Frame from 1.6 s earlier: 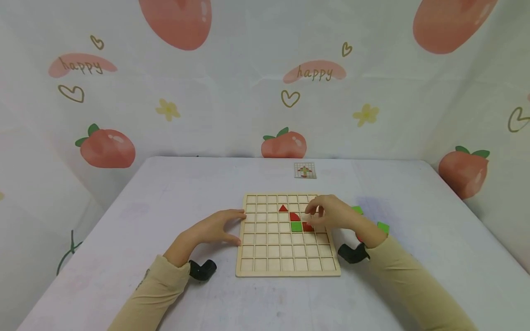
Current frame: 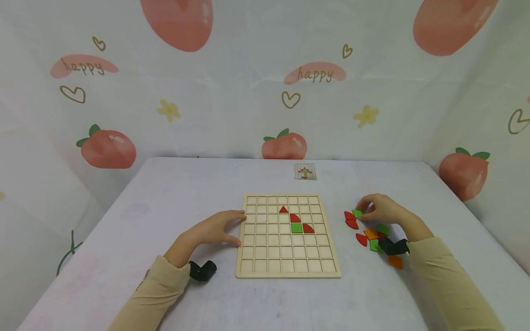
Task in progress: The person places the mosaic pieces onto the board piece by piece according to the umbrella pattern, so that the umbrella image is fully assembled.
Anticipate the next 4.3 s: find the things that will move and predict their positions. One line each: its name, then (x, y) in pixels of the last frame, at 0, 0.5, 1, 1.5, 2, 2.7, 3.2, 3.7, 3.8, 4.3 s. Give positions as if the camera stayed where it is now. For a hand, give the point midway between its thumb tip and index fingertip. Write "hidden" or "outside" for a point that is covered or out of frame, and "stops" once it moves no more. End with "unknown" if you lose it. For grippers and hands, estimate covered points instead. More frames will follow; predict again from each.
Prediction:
green square tile: (358, 213) (358, 211) (332, 209) (307, 215) (294, 217) (284, 219) stops
right hand: (356, 218) (357, 215) (332, 213) (305, 220) (291, 221) (281, 222) (280, 222) (279, 221) (281, 221) (322, 212)

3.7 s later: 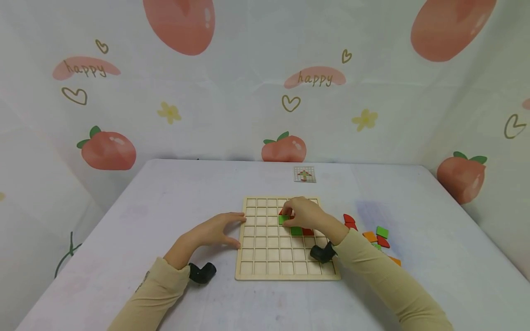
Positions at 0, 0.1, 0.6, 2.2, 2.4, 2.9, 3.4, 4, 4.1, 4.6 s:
orange square tile: (370, 236) (370, 236) (370, 236) (370, 236) (370, 236) (366, 231) (335, 229) (296, 227) (294, 227) (286, 229)
right hand: (279, 223) (280, 223) (321, 215) (367, 241) (367, 241) (364, 236) (334, 233) (294, 230) (290, 231) (283, 233)

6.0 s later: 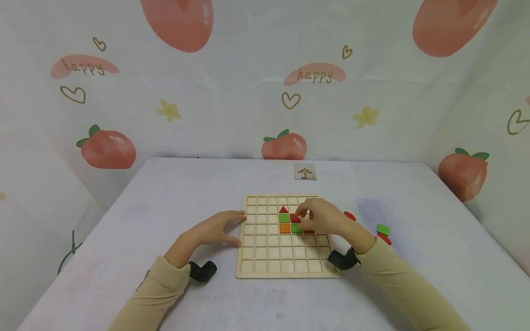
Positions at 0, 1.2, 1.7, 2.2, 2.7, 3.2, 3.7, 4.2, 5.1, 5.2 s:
green square tile: (383, 229) (383, 229) (384, 230) (384, 227) (384, 227) (366, 223) (337, 221) (315, 223) (281, 228) (280, 228)
right hand: (294, 225) (366, 219) (378, 228) (380, 231) (381, 233) (363, 226) (334, 225) (310, 227) (276, 233) (274, 232)

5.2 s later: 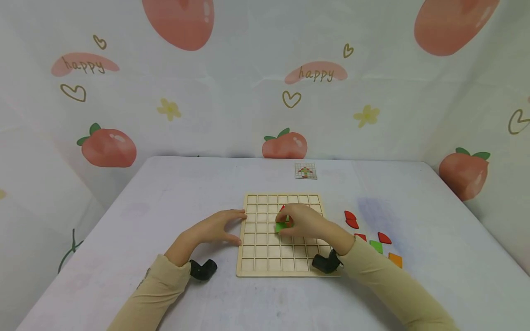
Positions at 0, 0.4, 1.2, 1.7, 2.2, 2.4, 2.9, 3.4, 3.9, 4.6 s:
red quarter-circle tile: (350, 215) (350, 215) (350, 215) (350, 215) (350, 215) (350, 215) (349, 214) (348, 214) (348, 213) (325, 209)
right hand: (275, 231) (268, 231) (266, 230) (272, 225) (313, 212) (335, 210) (346, 216) (344, 218) (344, 217) (319, 213)

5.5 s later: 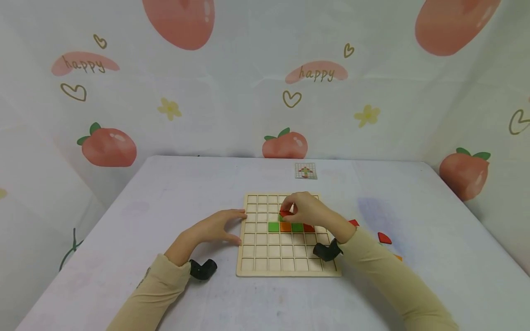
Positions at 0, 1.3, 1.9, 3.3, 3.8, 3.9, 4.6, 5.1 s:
red quarter-circle tile: (285, 212) (272, 216) stops
red quarter-circle tile: (354, 222) (354, 222) (354, 222) (352, 223) (352, 223) (352, 223) (333, 216) (302, 217)
right hand: (279, 218) (267, 220) (268, 217) (348, 226) (349, 228) (349, 228) (329, 221) (299, 222)

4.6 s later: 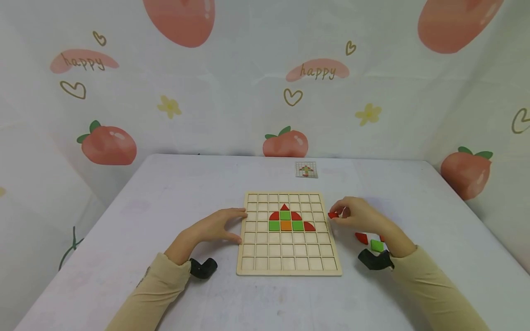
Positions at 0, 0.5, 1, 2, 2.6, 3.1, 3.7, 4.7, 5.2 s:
red quarter-circle tile: (334, 215) (303, 216) (278, 219) (261, 220) (260, 220) (260, 225) stops
right hand: (330, 220) (300, 221) (274, 225) (254, 226) (253, 225) (254, 226) (256, 227) (276, 218) (335, 212)

